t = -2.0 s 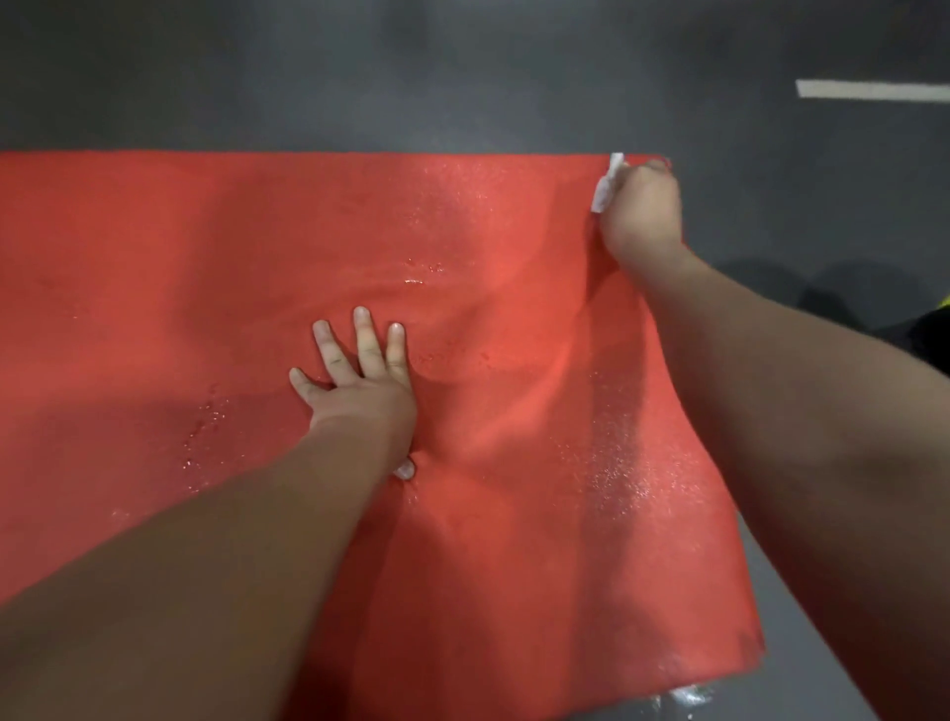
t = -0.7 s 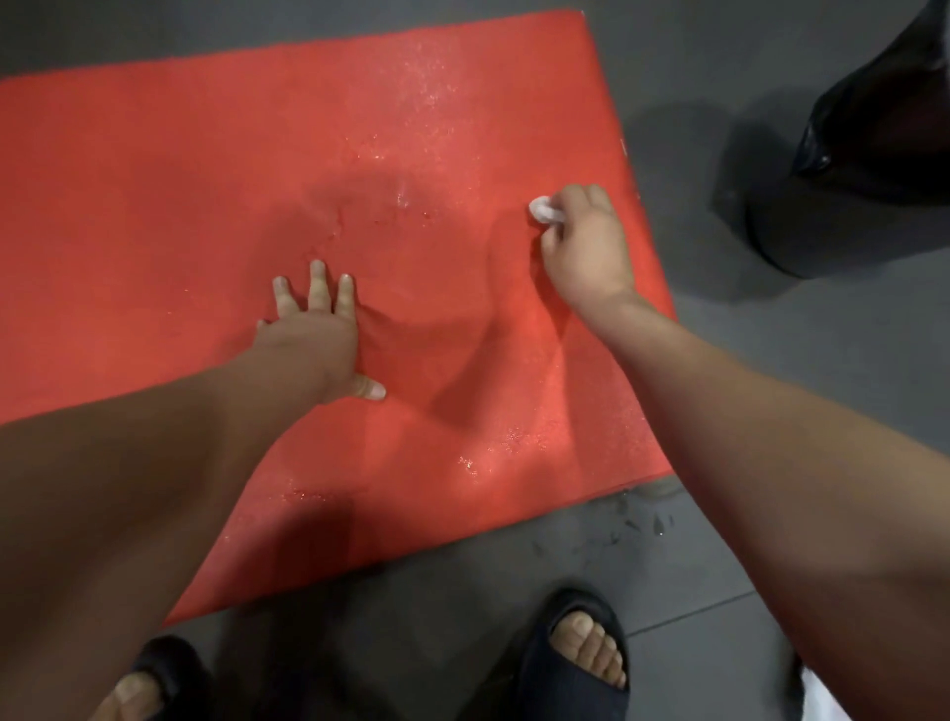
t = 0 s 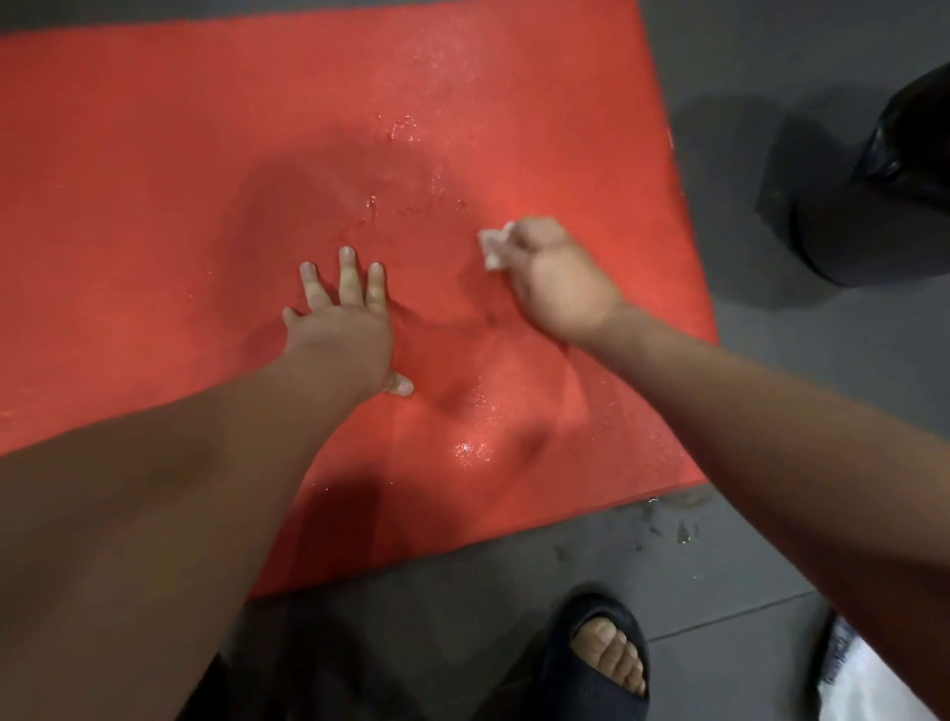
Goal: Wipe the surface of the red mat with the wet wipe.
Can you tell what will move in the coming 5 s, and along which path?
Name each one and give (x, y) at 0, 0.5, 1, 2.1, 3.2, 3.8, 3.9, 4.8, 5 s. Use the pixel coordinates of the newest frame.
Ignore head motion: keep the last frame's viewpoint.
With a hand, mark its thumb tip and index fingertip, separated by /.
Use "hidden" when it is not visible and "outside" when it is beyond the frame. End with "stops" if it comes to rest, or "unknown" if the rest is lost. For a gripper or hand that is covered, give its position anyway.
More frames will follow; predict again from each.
crumpled white wet wipe: (494, 247) (494, 206) (491, 227) (591, 188) (568, 310) (502, 386) (533, 342) (458, 410) (486, 292)
left hand: (411, 392)/(374, 262) (411, 393)/(373, 262) (414, 390)/(374, 263) (412, 390)/(374, 264) (420, 420)/(383, 288) (401, 448)/(381, 310) stops
right hand: (498, 263)/(491, 261) (511, 217)/(494, 217) (501, 237)/(486, 239) (608, 208)/(584, 202) (574, 315)/(583, 300) (520, 404)/(503, 403) (552, 359)/(534, 355) (472, 424)/(461, 427) (504, 302)/(487, 305)

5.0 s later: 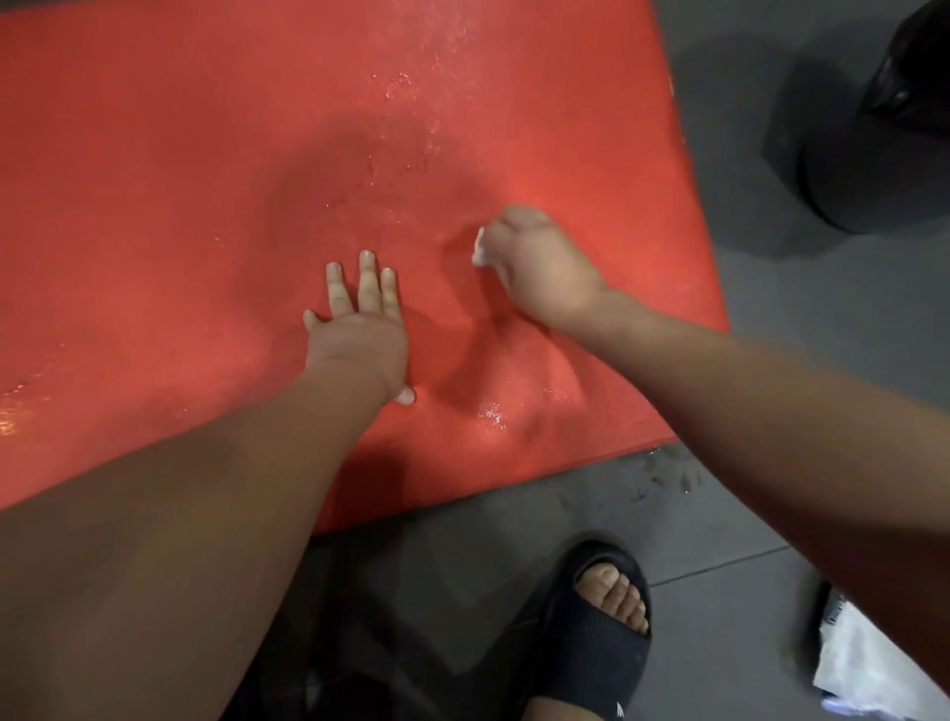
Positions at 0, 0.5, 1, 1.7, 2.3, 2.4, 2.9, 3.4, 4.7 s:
crumpled white wet wipe: (482, 248) (444, 258) (546, 366) (587, 266) (588, 246) (536, 273) (587, 298) (558, 338) (632, 398)
left hand: (406, 404)/(379, 269) (406, 405)/(380, 270) (405, 406)/(379, 270) (410, 402)/(406, 300) stops
right hand: (501, 258)/(485, 262) (460, 263)/(450, 274) (567, 378)/(544, 379) (604, 282)/(586, 273) (604, 261)/(587, 254) (551, 299)/(529, 292) (603, 320)/(581, 306) (576, 361)/(557, 351) (643, 421)/(635, 404)

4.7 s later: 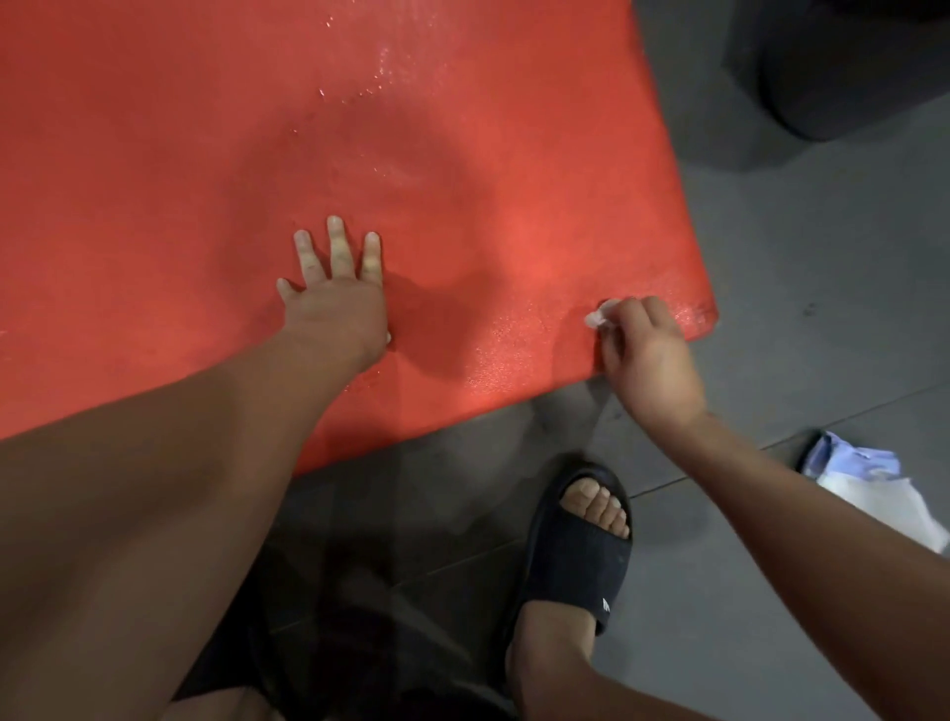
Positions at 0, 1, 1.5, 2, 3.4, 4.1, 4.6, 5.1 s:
crumpled white wet wipe: (601, 315) (691, 304) (488, 345) (473, 335) (361, 420) (360, 369) (399, 313) (471, 271)
left hand: (381, 333)/(365, 234) (380, 332)/(362, 232) (298, 320)/(302, 287) (252, 403)/(261, 364) (241, 443)/(259, 338) (239, 444)/(254, 338) (247, 441)/(256, 339) (250, 435)/(257, 338)
right hand: (613, 336)/(604, 321) (701, 325)/(694, 315) (499, 339)/(503, 344) (486, 343)/(485, 338) (380, 451)/(359, 429) (384, 394)/(370, 378) (411, 330)/(406, 317) (481, 284)/(481, 272)

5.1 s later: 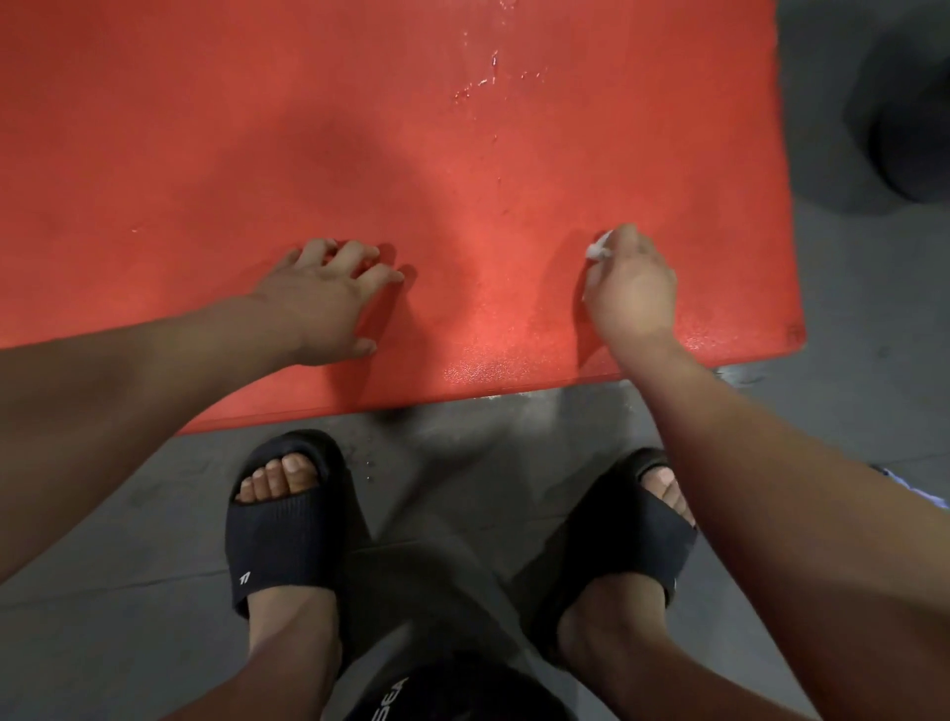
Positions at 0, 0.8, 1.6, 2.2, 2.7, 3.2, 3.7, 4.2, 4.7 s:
crumpled white wet wipe: (600, 248) (553, 264) (619, 206) (622, 186) (615, 179) (598, 156) (541, 144) (473, 145) (465, 130)
left hand: (378, 354)/(401, 267) (400, 279)/(400, 224) (440, 149)/(421, 111) (431, 145)/(417, 108) (429, 145)/(417, 108) (425, 148)/(415, 106) stops
right hand: (609, 261)/(607, 252) (560, 278)/(555, 271) (626, 228)/(623, 216) (626, 197)/(628, 199) (626, 174)/(626, 185) (603, 176)/(598, 168) (548, 175)/(539, 163) (485, 174)/(470, 160) (479, 141)/(464, 137)

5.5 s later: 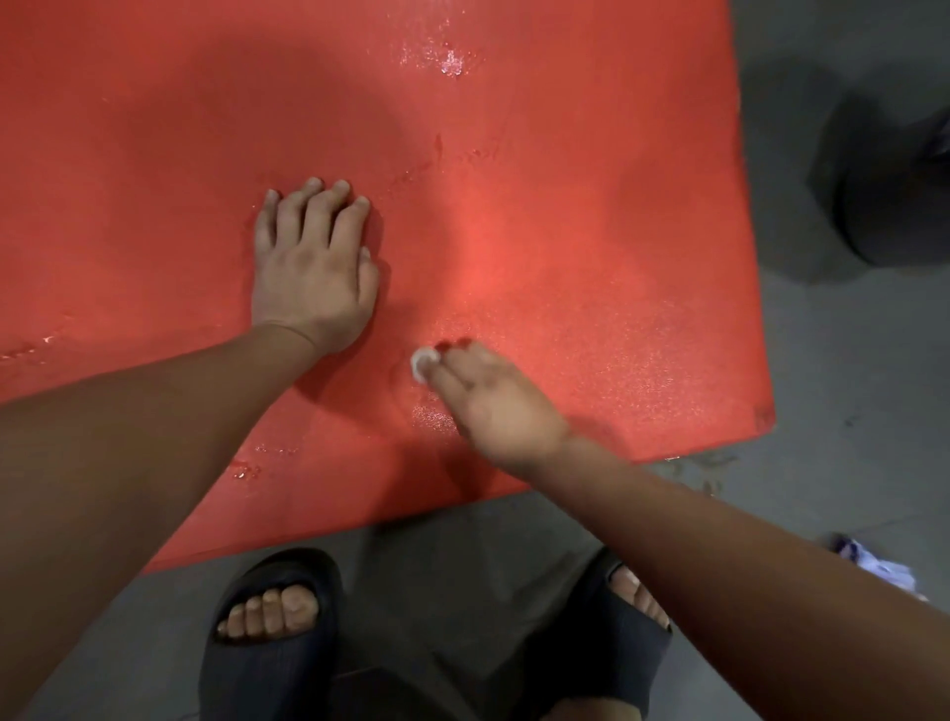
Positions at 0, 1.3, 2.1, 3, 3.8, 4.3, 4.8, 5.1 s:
crumpled white wet wipe: (425, 364) (541, 224) (540, 116) (558, 86) (442, 80) (460, 47) (529, 14) (555, 24)
left hand: (361, 249)/(352, 198) (352, 203)/(350, 167) (355, 96)/(339, 67) stops
right hand: (453, 386)/(423, 357) (551, 239)/(550, 223) (544, 116)/(551, 105) (556, 93)/(552, 100) (451, 102)/(444, 97) (473, 66)/(461, 66) (541, 23)/(539, 36) (566, 37)/(563, 40)

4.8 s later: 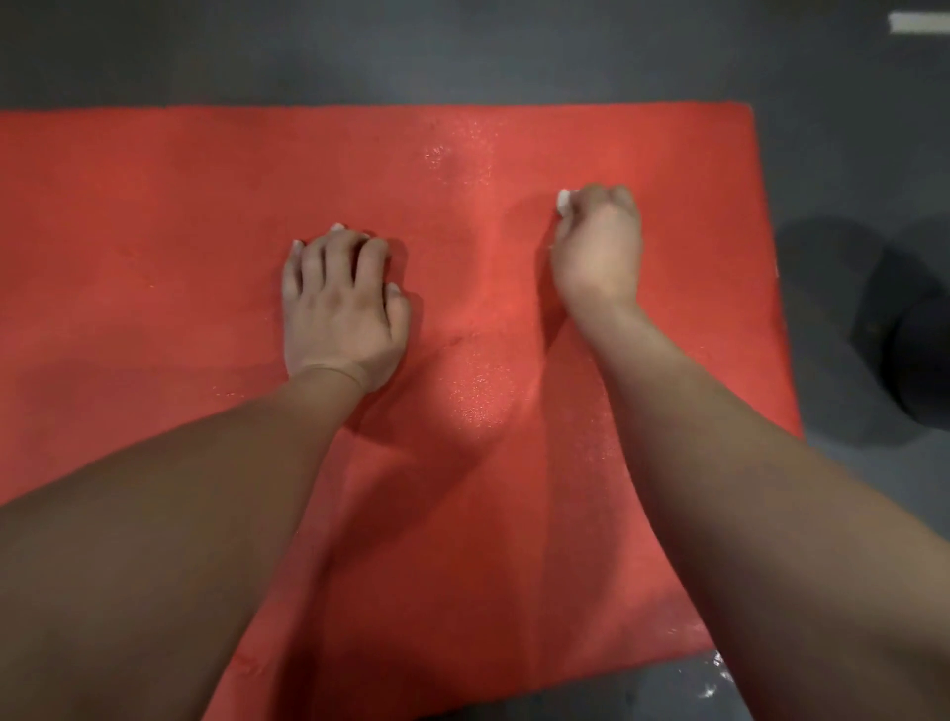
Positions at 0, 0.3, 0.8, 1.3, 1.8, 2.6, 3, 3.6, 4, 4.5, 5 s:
crumpled white wet wipe: (566, 202) (592, 210) (563, 184) (596, 167) (619, 152) (464, 158) (620, 112) (631, 110) (365, 146) (360, 137) (332, 144)
right hand: (578, 214)/(575, 218) (602, 224)/(598, 223) (570, 194)/(573, 198) (616, 154)/(628, 164) (642, 146)/(645, 148) (474, 170)/(471, 169) (637, 123)/(632, 117) (648, 115)/(645, 118) (387, 148)/(363, 102) (391, 139)/(367, 96) (361, 147)/(346, 158)

